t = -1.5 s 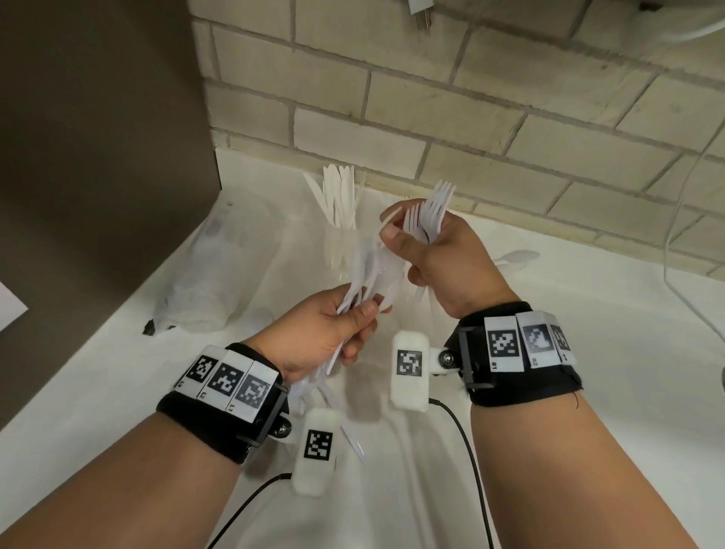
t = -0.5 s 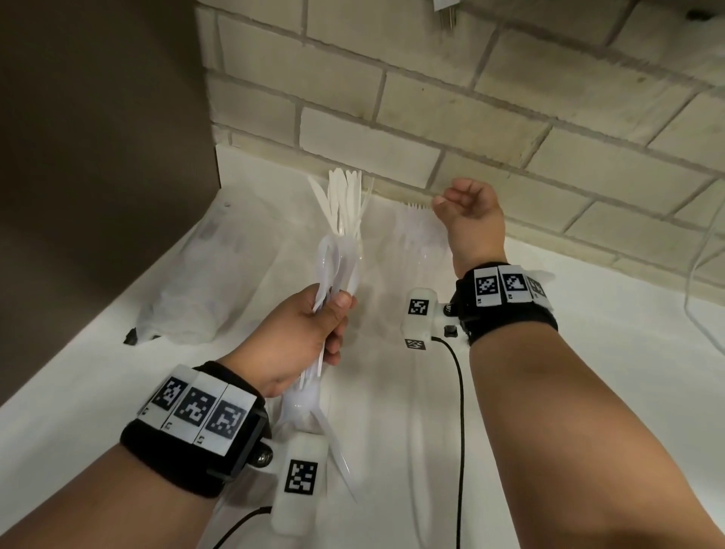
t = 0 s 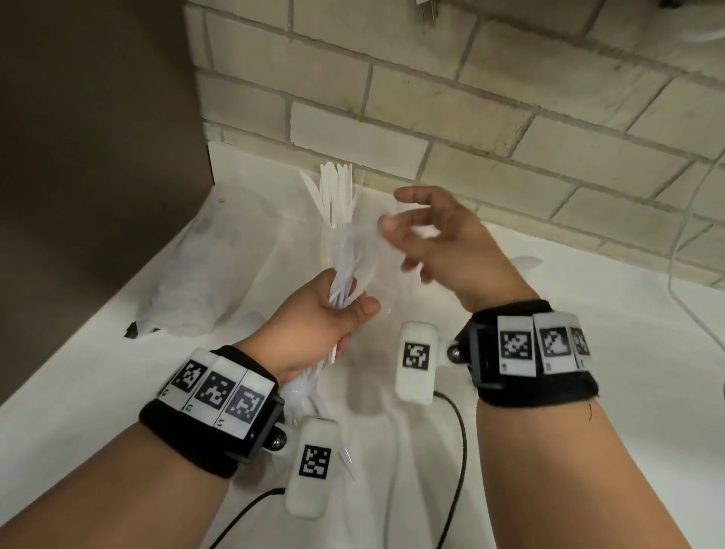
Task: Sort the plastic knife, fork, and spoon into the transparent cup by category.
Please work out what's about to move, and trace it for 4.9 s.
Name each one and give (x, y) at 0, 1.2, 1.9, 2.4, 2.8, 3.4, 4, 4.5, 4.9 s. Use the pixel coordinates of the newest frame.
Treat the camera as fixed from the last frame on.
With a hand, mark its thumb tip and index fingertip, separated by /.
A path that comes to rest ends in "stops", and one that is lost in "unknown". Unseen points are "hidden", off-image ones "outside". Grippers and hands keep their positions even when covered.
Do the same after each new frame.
bunch of white plastic spoons: (347, 281) (406, 311) (578, 196) (496, 242) hidden hidden hidden hidden hidden
small bunch of mixed plastic cutlery: (301, 396) (301, 396) (301, 396) (301, 396) (301, 396) (293, 404) (292, 407) (293, 380) (296, 369)
left hand: (380, 294)/(361, 296) (434, 364)/(417, 356) (334, 434)/(284, 319) (290, 457)/(295, 326) (275, 465)/(291, 330) (262, 436)/(275, 311) (271, 406)/(314, 309) (294, 395)/(312, 333) (299, 388)/(304, 321)
right hand: (379, 217)/(396, 191) (397, 276)/(410, 291) (614, 152)/(620, 167) (496, 224)/(518, 226) (428, 273)/(443, 252) (326, 428)/(345, 371) (290, 371)/(313, 389) (307, 382)/(308, 357) (304, 381)/(306, 357)

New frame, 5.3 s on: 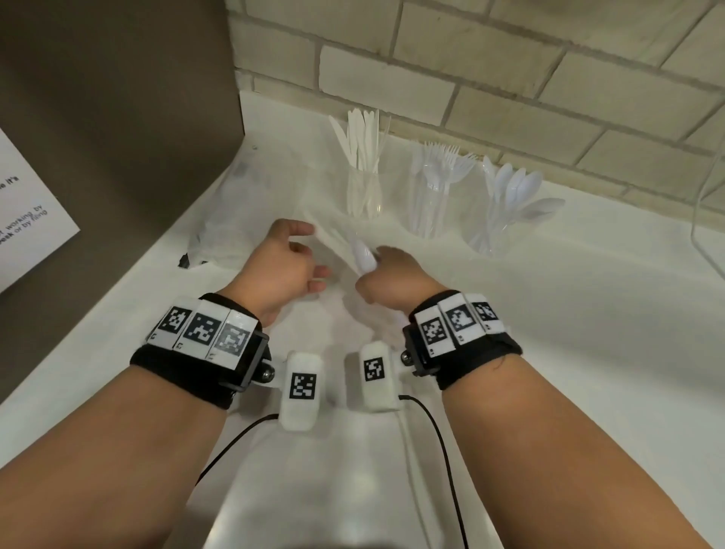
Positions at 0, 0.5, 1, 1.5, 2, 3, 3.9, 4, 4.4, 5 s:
small bunch of mixed plastic cutlery: (357, 255) (402, 177) (385, 197) (363, 238) (353, 214) (337, 256) (309, 255) (308, 253) (323, 257) (347, 260)
white plastic knives: hidden hidden hidden hidden hidden (361, 246) (405, 95) (397, 110) hidden hidden
left hand: (313, 265)/(315, 229) (338, 228)/(371, 248) (335, 228)/(369, 229) (410, 247)/(404, 221) (394, 212)/(391, 213) (358, 225)/(371, 237) (327, 229)/(336, 245) (327, 229)/(336, 245) (341, 230)/(351, 248) (361, 232)/(378, 247)
right hand: (362, 290)/(365, 273) (349, 183)/(370, 169) (335, 219)/(350, 194) (338, 284)/(332, 268) (329, 291)/(348, 280) (387, 192)/(384, 199) (404, 83)/(395, 71) (394, 99)/(390, 92) (400, 108)/(407, 97) (391, 212)/(379, 200)

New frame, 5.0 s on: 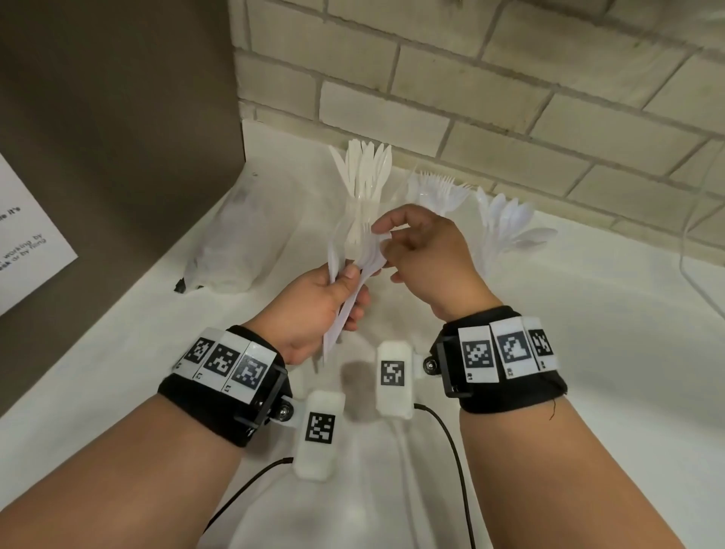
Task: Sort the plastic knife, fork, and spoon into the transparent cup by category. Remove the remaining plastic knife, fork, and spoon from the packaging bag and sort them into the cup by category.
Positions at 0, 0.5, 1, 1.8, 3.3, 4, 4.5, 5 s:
small bunch of mixed plastic cutlery: (343, 289) (346, 288) (354, 298) (335, 283) (543, 190) hidden hidden hidden
few white plastic forks: (366, 263) (369, 268) (378, 256) (452, 179) hidden hidden hidden hidden
translucent zip packaging bag: (239, 233) (239, 233) (239, 233) (239, 233) (239, 233) (280, 263) (329, 310) (335, 372)
left hand: (358, 262)/(375, 276) (363, 277)/(373, 293) (369, 299)/(386, 305) (358, 268)/(358, 285) (300, 243)/(285, 215) (290, 342)/(292, 307) (342, 373)/(366, 375) (282, 328)/(275, 308)
right hand: (388, 243)/(375, 232) (375, 239)/(376, 256) (376, 227)/(367, 232) (478, 146)/(473, 142) (595, 173)/(578, 156) (503, 214)/(532, 180) (375, 316)/(370, 260) (374, 402)/(384, 384)

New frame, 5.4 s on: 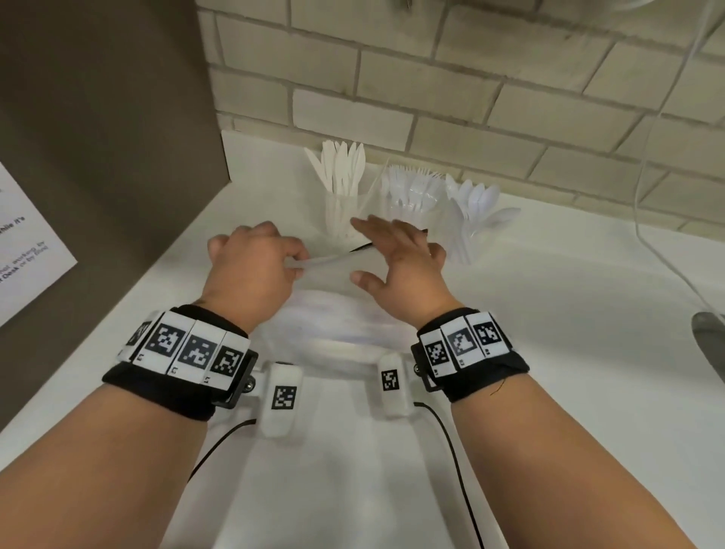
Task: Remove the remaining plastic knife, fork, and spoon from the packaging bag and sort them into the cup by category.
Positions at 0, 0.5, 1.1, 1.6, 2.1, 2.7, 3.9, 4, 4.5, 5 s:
translucent zip packaging bag: (334, 319) (333, 319) (305, 319) (328, 325) (322, 312) (348, 333) (346, 348) (338, 349) (342, 342) (349, 333)
left hand: (298, 263)/(306, 261) (289, 246)/(295, 230) (313, 236)/(315, 243) (271, 194)/(270, 209) (250, 180)/(248, 184) (318, 261)/(326, 261) (306, 273)/(322, 268) (306, 276)/(322, 261) (330, 268)/(301, 230) (351, 334)/(349, 250)
right hand: (355, 271)/(355, 222) (375, 275)/(374, 261) (306, 244)/(314, 236) (401, 294)/(413, 291) (364, 260)/(359, 260) (369, 288)/(378, 288) (391, 280)/(371, 246) (378, 311)/(350, 287) (374, 324)/(349, 273) (365, 312)/(342, 299)

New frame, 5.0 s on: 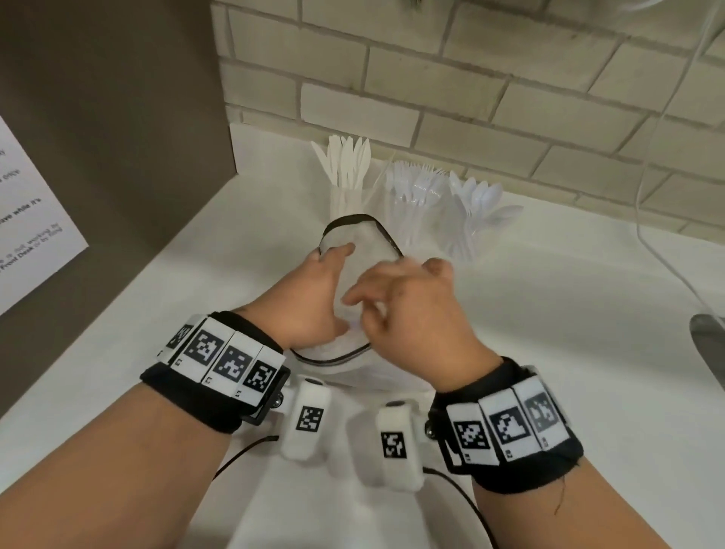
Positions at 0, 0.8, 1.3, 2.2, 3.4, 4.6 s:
translucent zip packaging bag: (353, 306) (371, 329) (377, 341) (375, 351) (359, 353) (351, 350)
large bunch of mixed plastic cutlery: hidden hidden hidden (371, 348) (343, 351) (335, 350)
left hand: (353, 323)/(353, 241) (363, 274)/(363, 280) (336, 298)/(367, 271) (357, 390)/(356, 305) (303, 362)/(329, 306) (306, 358)/(338, 300)
right hand: (366, 300)/(345, 287) (412, 334)/(404, 291) (427, 317)/(414, 300) (389, 388)/(389, 306) (361, 372)/(356, 342) (343, 372)/(348, 336)

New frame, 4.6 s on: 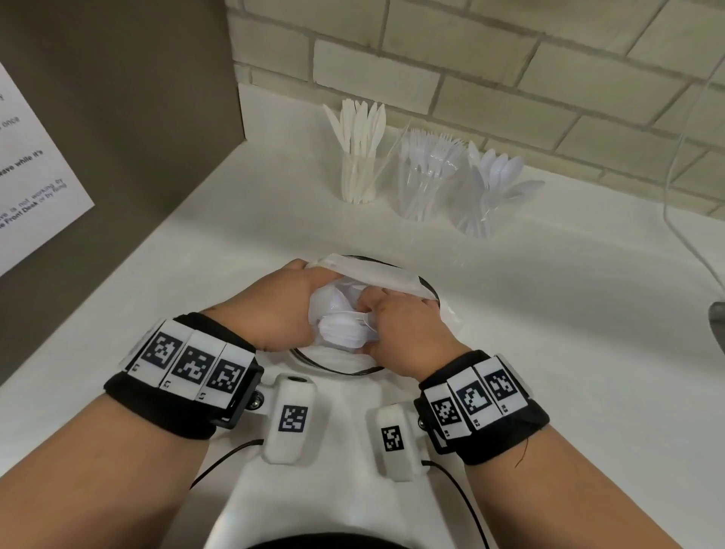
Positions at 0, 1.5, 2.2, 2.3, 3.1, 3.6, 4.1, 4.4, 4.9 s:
large bunch of mixed plastic cutlery: (344, 321) (468, 222) (420, 170) (422, 161) (360, 192) (337, 225) (344, 248) (344, 248) (309, 232)
white plastic knives: hidden hidden hidden hidden hidden (372, 168) (402, 195) (410, 187) (453, 47)
left hand: (314, 328)/(349, 271) (323, 321)/(353, 283) (368, 231)/(411, 230) (363, 229)/(405, 234) (422, 206)/(418, 200) (379, 227)/(366, 240) (393, 258)/(380, 270) (385, 258)/(389, 262) (339, 230)/(350, 223)
right hand: (351, 343)/(357, 309) (441, 196)/(442, 210) (365, 173)/(381, 172) (364, 172)/(377, 172) (339, 250)/(332, 235) (403, 153)/(397, 148) (421, 155)/(421, 148) (408, 188)/(405, 185) (481, 21)/(484, 14)

